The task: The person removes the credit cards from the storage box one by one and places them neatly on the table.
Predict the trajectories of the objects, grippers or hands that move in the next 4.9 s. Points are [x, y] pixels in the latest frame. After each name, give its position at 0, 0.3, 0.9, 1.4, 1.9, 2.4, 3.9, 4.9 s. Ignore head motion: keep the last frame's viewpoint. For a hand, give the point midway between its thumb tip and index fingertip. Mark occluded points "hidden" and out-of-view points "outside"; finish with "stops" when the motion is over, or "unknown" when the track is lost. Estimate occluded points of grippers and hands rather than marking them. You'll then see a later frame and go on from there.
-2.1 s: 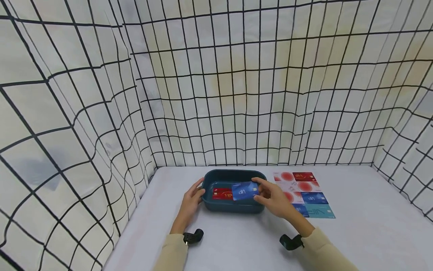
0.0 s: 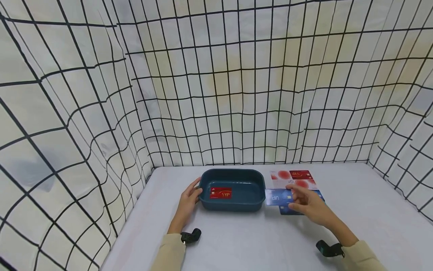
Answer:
blue VIP card: [279, 196] [282, 197] [288, 206] [292, 211] [294, 214] [295, 218] [296, 222] [297, 221]
right hand: [278, 196] [281, 195] [288, 204] [289, 210] [291, 214] [292, 216] [294, 221] [294, 221]

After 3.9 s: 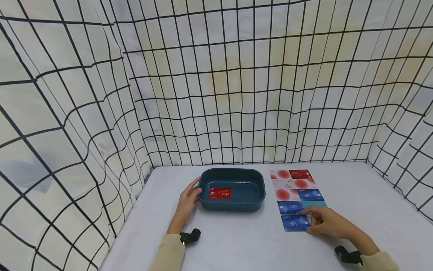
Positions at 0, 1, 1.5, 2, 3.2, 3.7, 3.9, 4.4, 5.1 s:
right hand: [293, 221] [293, 221] [293, 221] [293, 220] [262, 207] [235, 192] [227, 189] [217, 185] [213, 184]

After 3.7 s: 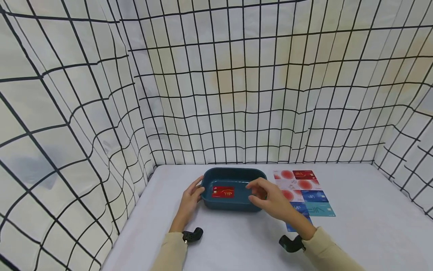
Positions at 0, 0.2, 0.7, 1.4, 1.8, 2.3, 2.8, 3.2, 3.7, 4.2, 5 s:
right hand: [239, 192] [230, 188] [220, 184] [216, 183] [217, 188] [220, 191] stops

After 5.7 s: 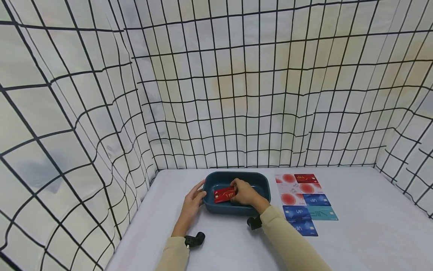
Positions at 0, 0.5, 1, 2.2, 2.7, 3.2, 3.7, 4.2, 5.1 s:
red VIP card: [225, 194] [227, 191] [232, 190] [264, 202] [277, 206] [290, 211] [302, 216] [312, 218] [323, 223]
right hand: [222, 192] [222, 188] [229, 186] [262, 198] [275, 203] [287, 207] [299, 213] [311, 215] [319, 219]

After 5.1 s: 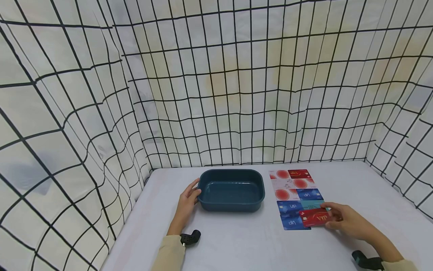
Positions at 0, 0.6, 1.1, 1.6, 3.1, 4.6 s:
right hand: [312, 214] [314, 216] [317, 218] stops

